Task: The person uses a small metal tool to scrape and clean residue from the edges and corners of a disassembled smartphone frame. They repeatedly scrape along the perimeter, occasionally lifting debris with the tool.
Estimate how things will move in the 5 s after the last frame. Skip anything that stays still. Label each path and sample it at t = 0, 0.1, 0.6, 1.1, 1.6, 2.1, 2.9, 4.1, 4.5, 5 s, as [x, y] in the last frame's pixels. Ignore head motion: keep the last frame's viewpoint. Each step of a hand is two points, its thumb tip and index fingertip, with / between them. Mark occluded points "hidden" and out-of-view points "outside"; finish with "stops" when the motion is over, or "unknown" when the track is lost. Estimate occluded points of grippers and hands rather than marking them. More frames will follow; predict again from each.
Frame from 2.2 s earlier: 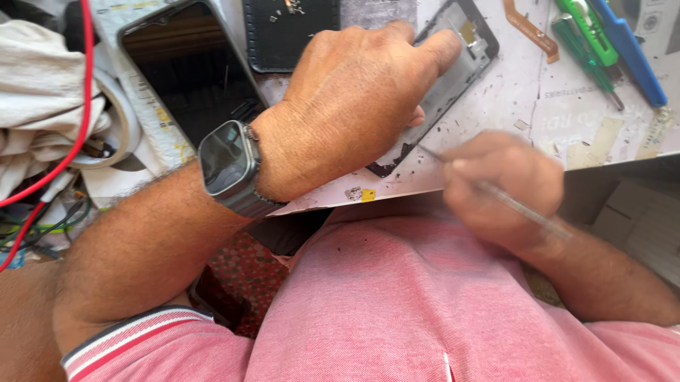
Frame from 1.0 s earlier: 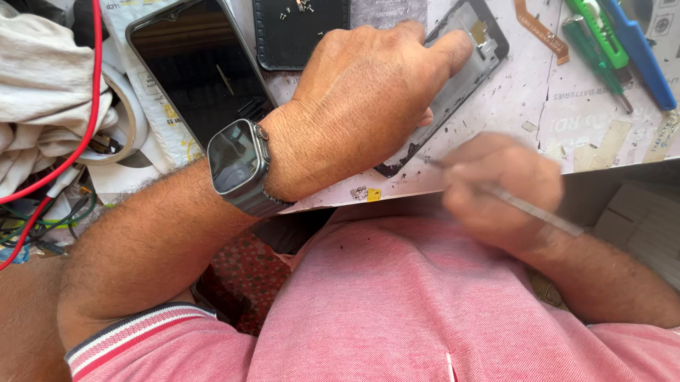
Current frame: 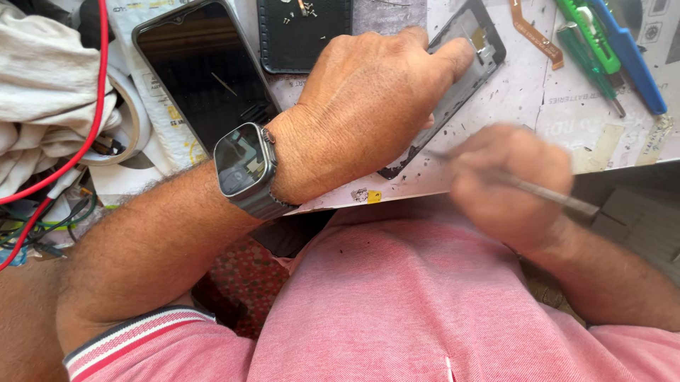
thin metal scraping tool: [512, 181] [504, 193] [523, 182] [525, 186] [521, 184] [480, 187] [429, 192] [548, 117] [533, 109] [509, 124]
right hand: [452, 168]/[467, 163] [452, 166]/[466, 163] [457, 166]/[468, 163] [467, 156]/[480, 157] [461, 160]/[477, 157] [471, 178]/[462, 169] [443, 173]/[454, 154] [495, 130]/[504, 118] [476, 125]/[491, 122] [466, 130]/[479, 124]

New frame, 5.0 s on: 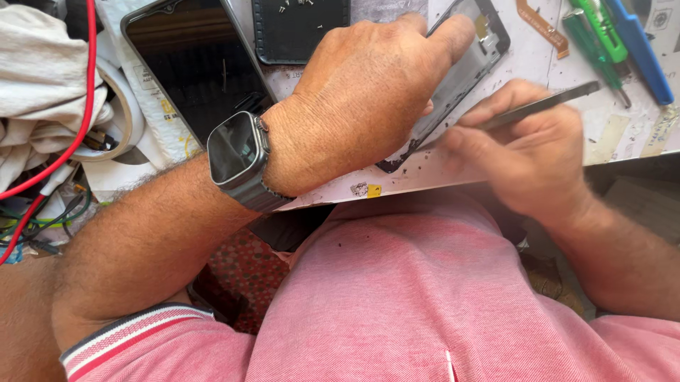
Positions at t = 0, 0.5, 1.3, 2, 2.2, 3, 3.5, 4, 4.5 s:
black and gray smartphone frame: [447, 83] [445, 85] [448, 86] [437, 72] [429, 44] [414, 59] [434, 77] [453, 87] [461, 89]
thin metal scraping tool: [509, 118] [516, 109] [517, 134] [506, 162] [426, 194] [477, 267] [551, 175] [518, 184] [524, 182]
left hand: [426, 107]/[443, 45] [426, 105]/[445, 43] [428, 108]/[457, 30] [433, 94]/[433, 34] [432, 69]/[396, 37] [419, 75]/[402, 10] [422, 94]/[421, 21] [416, 108]/[479, 15] [429, 99]/[475, 30]
right hand: [466, 125]/[478, 119] [465, 126]/[480, 122] [460, 142]/[477, 135] [495, 164]/[497, 148] [435, 203]/[432, 172] [443, 250]/[421, 231] [505, 165]/[496, 149] [456, 164]/[463, 149] [454, 159]/[468, 151]

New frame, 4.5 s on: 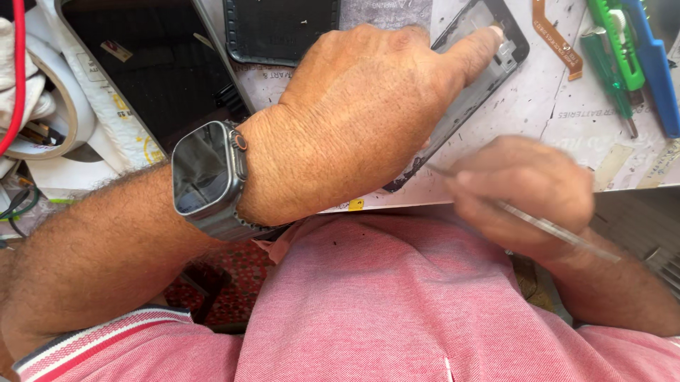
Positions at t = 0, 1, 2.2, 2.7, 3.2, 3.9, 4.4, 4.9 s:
thin metal scraping tool: [521, 213] [511, 216] [518, 211] [525, 214] [530, 194] [506, 225] [532, 206] [500, 230]
left hand: [422, 110]/[479, 37] [423, 113]/[478, 37] [419, 106]/[478, 31] [421, 122]/[487, 27] [419, 122]/[488, 25] [420, 119]/[487, 27] stops
right hand: [446, 179]/[462, 174] [445, 175]/[459, 179] [446, 173]/[463, 175] [445, 181]/[464, 180] [452, 172]/[465, 175] [443, 183]/[460, 187] [452, 177]/[471, 186] [452, 183]/[467, 188]

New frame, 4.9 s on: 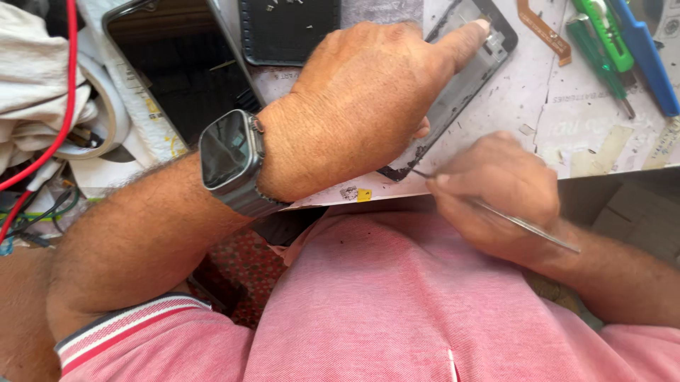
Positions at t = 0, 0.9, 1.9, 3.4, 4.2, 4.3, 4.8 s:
black and gray smartphone frame: [447, 91] [448, 91] [442, 89] [432, 95] [439, 93] stops
thin metal scraping tool: [495, 212] [505, 206] [549, 191] [448, 262] [464, 177] [462, 170] [436, 197]
left hand: [415, 114]/[472, 23] [417, 114]/[471, 21] [415, 111]/[469, 20] [410, 115]/[457, 28] [408, 116]/[453, 30] [409, 119]/[451, 31] [404, 123]/[456, 26]
right hand: [448, 170]/[461, 173] [438, 174]/[455, 175] [468, 172]/[477, 175] [441, 243]/[438, 229] [430, 168]/[428, 155] [440, 162]/[433, 143] [426, 181]/[414, 161]

